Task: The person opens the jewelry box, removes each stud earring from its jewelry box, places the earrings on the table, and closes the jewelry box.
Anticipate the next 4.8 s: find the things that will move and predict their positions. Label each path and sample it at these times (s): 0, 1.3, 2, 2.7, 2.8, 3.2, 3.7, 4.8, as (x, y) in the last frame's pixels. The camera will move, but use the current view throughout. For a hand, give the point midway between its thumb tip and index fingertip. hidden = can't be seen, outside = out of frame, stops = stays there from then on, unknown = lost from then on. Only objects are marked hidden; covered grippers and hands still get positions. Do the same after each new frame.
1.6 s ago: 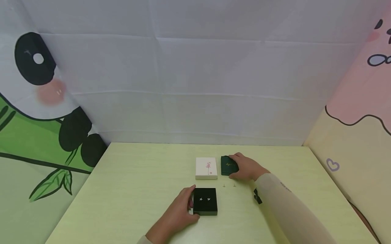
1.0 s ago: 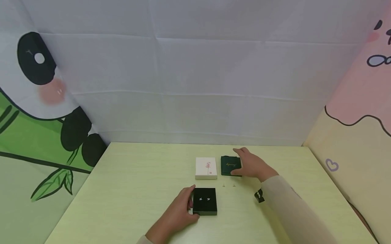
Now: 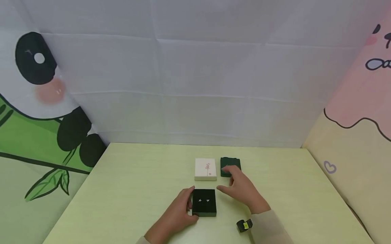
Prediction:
small silver stud earring: (208, 200) (208, 200) (208, 200) (212, 191) (212, 191) (212, 192) (212, 190) (214, 188)
left hand: (191, 199) (197, 190) stops
right hand: (214, 178) (208, 184) (206, 187) (206, 190) (207, 190) (208, 189) (209, 188) (212, 185)

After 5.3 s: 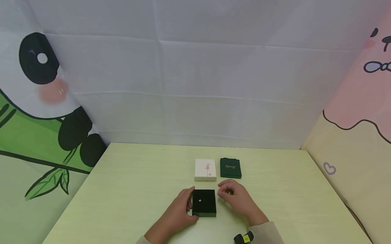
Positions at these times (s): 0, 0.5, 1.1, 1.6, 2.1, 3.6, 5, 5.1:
small silver stud earring: (218, 193) (232, 186) (233, 187) (232, 190) (232, 191) hidden (233, 192) (233, 192)
right hand: (213, 192) (227, 185) (228, 187) (228, 188) (227, 190) (225, 185) (196, 195) (194, 195)

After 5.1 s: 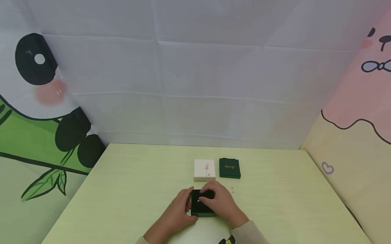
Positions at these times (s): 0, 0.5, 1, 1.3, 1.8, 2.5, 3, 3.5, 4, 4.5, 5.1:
small silver stud earring: (199, 201) (198, 200) (198, 200) (198, 200) (198, 201) (199, 200) (201, 201) (203, 203) (206, 202) (217, 192) (224, 186)
right hand: (195, 194) (193, 196) (192, 199) (192, 200) (192, 202) (194, 202) (195, 202) (198, 203) (201, 202) (212, 192) (219, 187)

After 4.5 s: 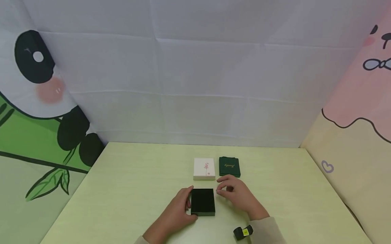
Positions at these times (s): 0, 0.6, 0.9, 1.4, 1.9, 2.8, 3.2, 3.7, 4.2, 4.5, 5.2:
small silver stud earring: (216, 190) (223, 185) (223, 185) (221, 187) (221, 188) (224, 188) stops
right hand: (211, 191) (218, 185) (218, 185) (217, 186) (217, 188) (218, 188) (218, 188) (218, 185) (221, 180) (224, 176) (228, 158)

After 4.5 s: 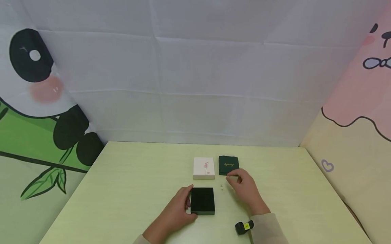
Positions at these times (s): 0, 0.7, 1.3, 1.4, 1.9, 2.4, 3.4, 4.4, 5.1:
dark green jewelry box lid: (229, 165) (229, 165) (229, 165) (229, 165) (228, 166) (227, 165) (229, 160) (207, 188) (203, 193)
right hand: (222, 176) (225, 158) (219, 160) (219, 160) (217, 164) (216, 165) (219, 161) (195, 186) (192, 192)

